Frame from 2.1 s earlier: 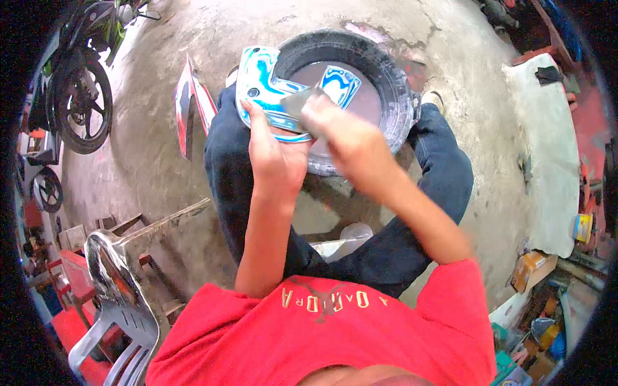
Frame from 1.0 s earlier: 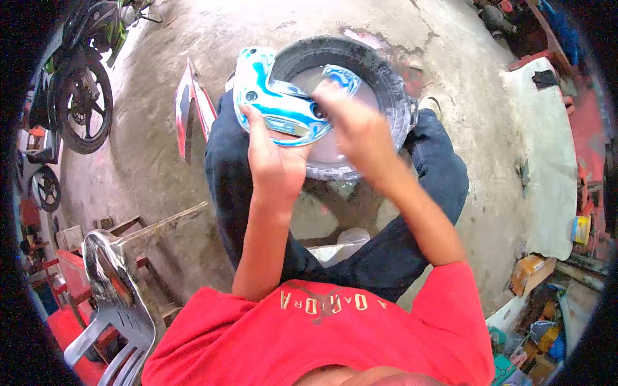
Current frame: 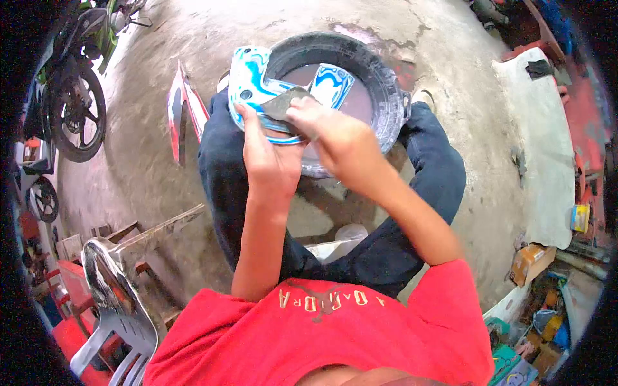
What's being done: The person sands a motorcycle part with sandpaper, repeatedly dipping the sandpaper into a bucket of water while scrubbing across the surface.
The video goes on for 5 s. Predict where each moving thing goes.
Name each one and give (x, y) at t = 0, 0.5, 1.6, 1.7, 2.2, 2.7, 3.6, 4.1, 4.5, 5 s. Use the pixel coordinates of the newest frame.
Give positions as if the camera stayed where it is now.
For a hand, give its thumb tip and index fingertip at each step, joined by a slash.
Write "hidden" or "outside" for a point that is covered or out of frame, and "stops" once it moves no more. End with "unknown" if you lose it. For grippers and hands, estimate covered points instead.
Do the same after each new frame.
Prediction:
blue and white U-shaped motorcycle part: (274, 99) (285, 107) (287, 103) (270, 94) (282, 105) (274, 92) (274, 96) (297, 103) (285, 100) (289, 103)
dark gray sandpaper: (284, 104) (332, 69) (333, 77) (278, 116) (326, 60) (288, 105) (300, 95) (329, 69) (304, 93) (319, 74)
left hand: (242, 106)/(274, 83) (242, 108)/(274, 87) (245, 102)/(276, 79) (237, 102)/(273, 82) (234, 103)/(273, 81) (256, 106)/(274, 91) (274, 97)/(279, 78) (252, 97)/(266, 73) (249, 99)/(260, 73) (236, 102)/(260, 79)
right hand: (317, 129)/(295, 110) (344, 94)/(332, 76) (345, 98)/(328, 75) (321, 138)/(296, 117) (343, 85)/(330, 63) (319, 126)/(299, 108) (329, 127)/(311, 102) (347, 95)/(337, 70) (329, 126)/(313, 101) (338, 105)/(327, 78)

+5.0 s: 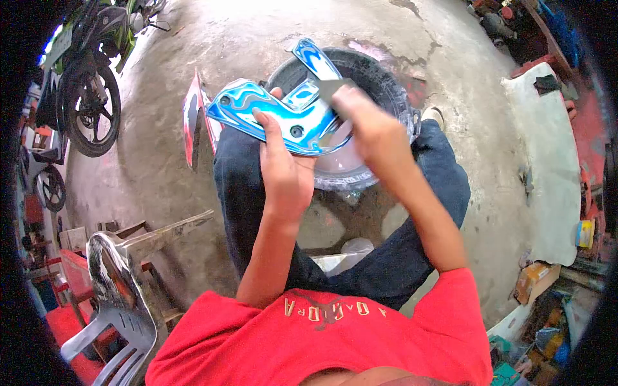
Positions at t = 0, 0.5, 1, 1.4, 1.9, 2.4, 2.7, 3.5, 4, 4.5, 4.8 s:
blue and white U-shaped motorcycle part: (305, 117) (291, 113) (296, 120) (301, 119) (294, 120) (302, 125) (307, 124) (294, 125) (289, 119) (310, 129) (305, 124)
dark gray sandpaper: (334, 91) (298, 136) (332, 92) (308, 137) (313, 123) (335, 107) (343, 96) (314, 112) (299, 135) (339, 96) (333, 96)
left hand: (256, 113)/(279, 92) (248, 113)/(273, 93) (238, 120)/(268, 96) (249, 114)/(275, 99) (254, 112)/(277, 99) (251, 114)/(273, 100) (256, 114)/(280, 99) (254, 120)/(274, 103) stops
right hand: (351, 121)/(342, 95) (323, 163)/(308, 142) (357, 118)/(341, 91) (331, 152)/(318, 127) (342, 150)/(320, 123) (368, 120)/(353, 91) (363, 132)/(346, 98) (336, 144)/(319, 119) (335, 163)/(303, 141) (357, 126)/(345, 98) (355, 125)/(340, 98)

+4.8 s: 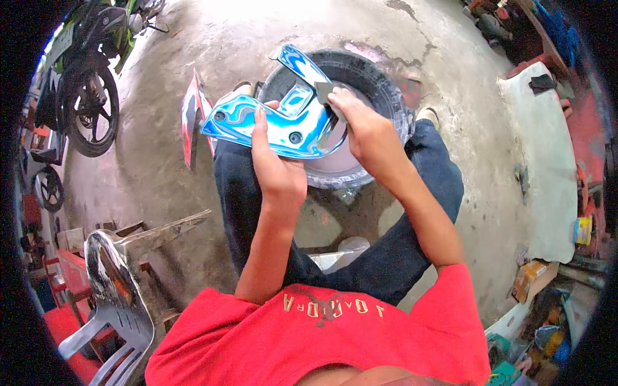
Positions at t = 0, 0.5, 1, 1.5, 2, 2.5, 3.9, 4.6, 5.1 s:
blue and white U-shaped motorcycle part: (300, 121) (293, 105) (300, 116) (304, 119) (299, 110) (321, 115) (302, 98) (316, 123) (321, 128)
dark gray sandpaper: (327, 94) (299, 124) (314, 107) (324, 106) (303, 131) (369, 80) (425, 79) (325, 62) (322, 72)
left hand: (252, 113)/(273, 103) (248, 115)/(271, 100) (251, 113)/(276, 104) (257, 112)/(282, 107) (263, 113)/(291, 98) (277, 107)/(292, 99) (274, 85)/(290, 71) (301, 108)/(309, 96) (307, 112)/(312, 98)
right hand: (348, 122)/(334, 96) (327, 144)/(310, 117) (334, 135)/(321, 107) (349, 127)/(327, 101) (321, 162)/(307, 136) (380, 94)/(376, 85) (441, 79)/(425, 76) (350, 75)/(324, 53) (337, 94)/(315, 69)

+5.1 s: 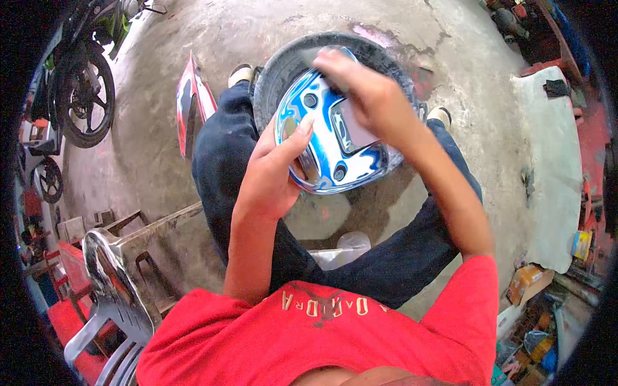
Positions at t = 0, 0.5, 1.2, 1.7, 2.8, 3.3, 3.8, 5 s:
blue and white U-shaped motorcycle part: (323, 136) (314, 134) (316, 141) (306, 136) (311, 140) (301, 136) (271, 133) (306, 141)
dark gray sandpaper: (328, 66) (313, 74) (322, 76) (303, 86) (295, 99) (363, 60) (352, 114) (316, 80)
left hand: (308, 119)/(315, 98) (280, 105)/(299, 93) (279, 109)/(306, 98) (266, 105)/(294, 90) (274, 106)/(299, 92) (261, 106)/(287, 87) (232, 109)/(252, 92) (274, 111)/(297, 96)
right hand: (345, 93)/(320, 62) (337, 106)/(306, 76) (336, 99)/(315, 76) (324, 115)/(302, 91) (317, 126)/(289, 99) (365, 66)/(360, 50) (349, 117)/(350, 109) (327, 101)/(304, 77)

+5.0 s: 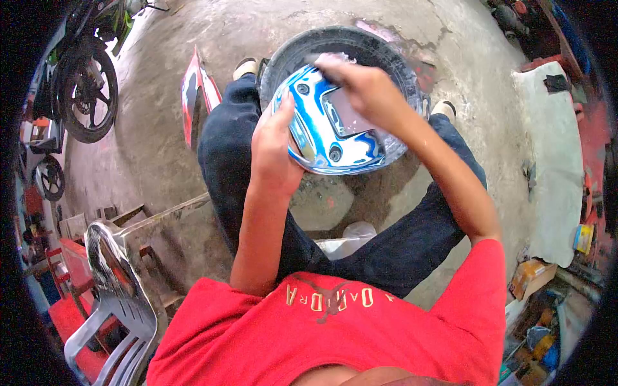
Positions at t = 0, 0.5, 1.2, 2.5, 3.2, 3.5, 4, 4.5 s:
blue and white U-shaped motorcycle part: (318, 122) (321, 125) (322, 127) (311, 125) (324, 122) (327, 121) (323, 121) (332, 124)
dark gray sandpaper: (326, 66) (325, 70) (333, 66) (307, 88) (317, 71) (318, 68) (312, 77) (350, 57)
left hand: (288, 92)/(308, 80) (294, 93)/(313, 84) (295, 91)/(314, 80) (281, 90)/(303, 77) (290, 94)/(312, 81) (294, 89)/(319, 78) (290, 87)/(316, 74) (301, 89)/(323, 77)
right hand: (337, 86)/(315, 63) (341, 89)/(319, 65) (346, 84)/(327, 58) (318, 123)/(297, 90) (337, 100)/(312, 70) (344, 100)/(318, 67) (332, 101)/(308, 71) (353, 83)/(337, 58)

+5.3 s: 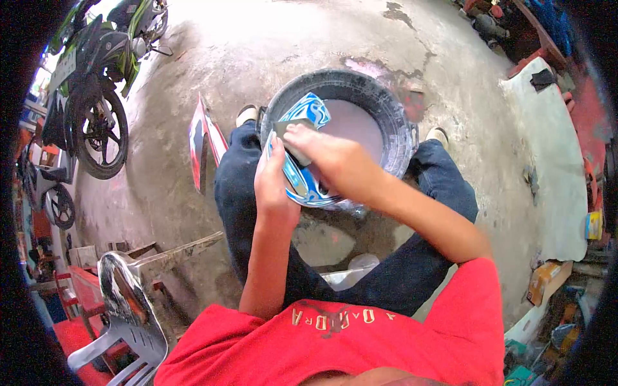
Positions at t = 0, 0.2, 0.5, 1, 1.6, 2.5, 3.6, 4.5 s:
blue and white U-shaped motorcycle part: (303, 164) (314, 164) (316, 167) (309, 163) (310, 160) (312, 162) (307, 171) (309, 169)
dark gray sandpaper: (294, 135) (318, 112) (314, 113) (307, 120) (302, 131) (305, 123) (314, 114) (324, 109)
right hand: (310, 156)/(293, 136) (330, 132)/(312, 107) (331, 131)/(311, 108) (320, 141)/(309, 127) (319, 149)/(300, 128) (322, 149)/(301, 129) (328, 132)/(309, 111) (334, 130)/(315, 109)

